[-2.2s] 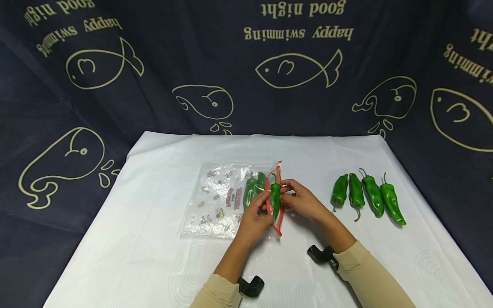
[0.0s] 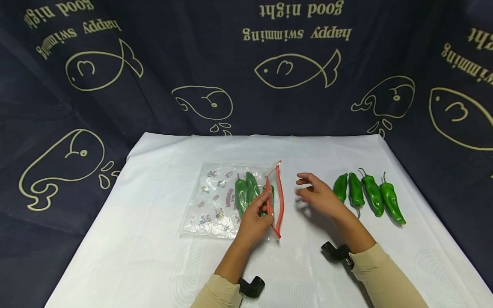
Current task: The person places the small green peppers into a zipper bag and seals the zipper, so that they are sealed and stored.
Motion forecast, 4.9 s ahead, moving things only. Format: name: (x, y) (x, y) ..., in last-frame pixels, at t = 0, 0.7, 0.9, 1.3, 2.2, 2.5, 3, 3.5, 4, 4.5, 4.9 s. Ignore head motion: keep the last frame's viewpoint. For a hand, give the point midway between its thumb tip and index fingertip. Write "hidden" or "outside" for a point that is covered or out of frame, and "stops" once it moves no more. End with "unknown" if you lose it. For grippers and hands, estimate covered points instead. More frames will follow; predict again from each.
small green pepper: (340, 189) (340, 189) (340, 189) (338, 191) (336, 191) (336, 190) (337, 190) (333, 184) (323, 183) (310, 180) (296, 179)
right hand: (298, 184) (331, 173) (335, 175) (339, 179) (336, 180) (337, 181) (341, 181) (338, 177) (328, 176) (317, 174) (303, 174)

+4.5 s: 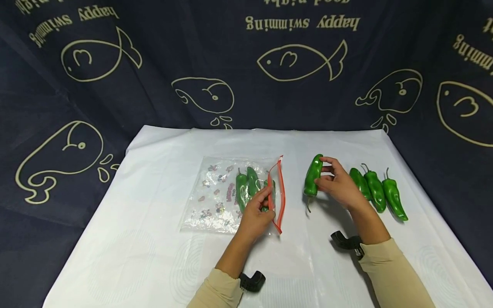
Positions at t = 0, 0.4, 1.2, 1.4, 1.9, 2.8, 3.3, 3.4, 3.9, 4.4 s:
small green pepper: (313, 176) (299, 175) (285, 178) (283, 182) (280, 186) (277, 188) (274, 189) (272, 189) (263, 192) (263, 192)
right hand: (320, 170) (306, 170) (291, 173) (288, 176) (283, 182) (283, 183) (282, 184) (281, 185) (277, 190) (284, 186)

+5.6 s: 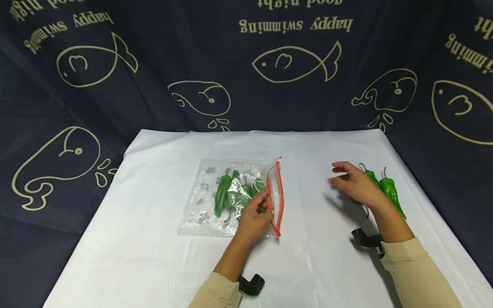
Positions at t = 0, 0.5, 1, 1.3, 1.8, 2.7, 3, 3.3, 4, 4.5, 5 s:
small green pepper: (356, 185) (356, 185) (357, 186) (357, 185) (356, 186) (349, 185) (345, 183) (341, 181) (326, 181) (319, 179) (307, 178)
right hand: (332, 172) (345, 175) (353, 176) (354, 178) (353, 179) (349, 177) (346, 175) (342, 174) (328, 173) (321, 171) (310, 171)

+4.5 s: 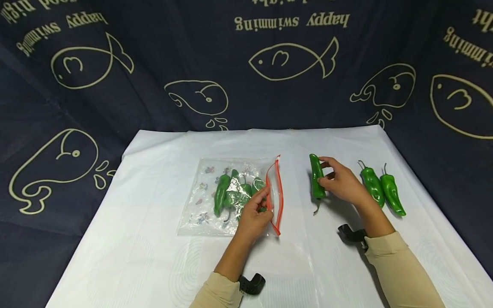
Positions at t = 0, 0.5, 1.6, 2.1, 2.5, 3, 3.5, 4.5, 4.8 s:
small green pepper: (317, 177) (306, 176) (283, 178) (278, 185) (276, 189) (274, 192) (274, 192) (263, 191) (262, 192)
right hand: (320, 169) (309, 169) (287, 171) (282, 178) (278, 182) (280, 181) (279, 181) (279, 184) (288, 178)

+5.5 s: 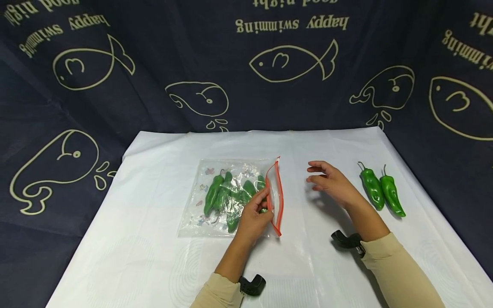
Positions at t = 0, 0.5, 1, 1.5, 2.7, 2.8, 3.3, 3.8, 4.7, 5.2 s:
small green pepper: (372, 188) (372, 188) (372, 188) (372, 188) (373, 189) (373, 189) (371, 188) (371, 188) (362, 187) (351, 184)
right hand: (310, 171) (327, 173) (346, 171) (357, 171) (371, 176) (371, 177) (370, 178) (369, 178) (359, 176) (352, 174)

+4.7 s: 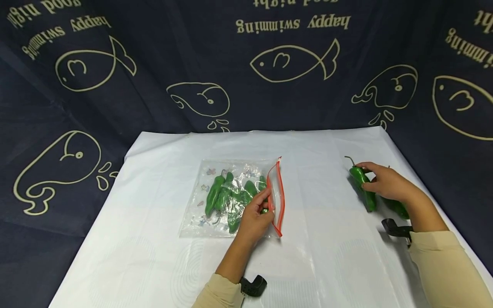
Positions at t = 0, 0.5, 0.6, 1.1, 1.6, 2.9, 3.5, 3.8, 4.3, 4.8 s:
small green pepper: (364, 187) (353, 185) (351, 185) (341, 185) (333, 183) (288, 187) (279, 195) (278, 199) stops
right hand: (361, 176) (354, 174) (353, 174) (346, 175) (337, 174) (293, 179) (283, 185) (282, 191) (283, 191) (283, 186)

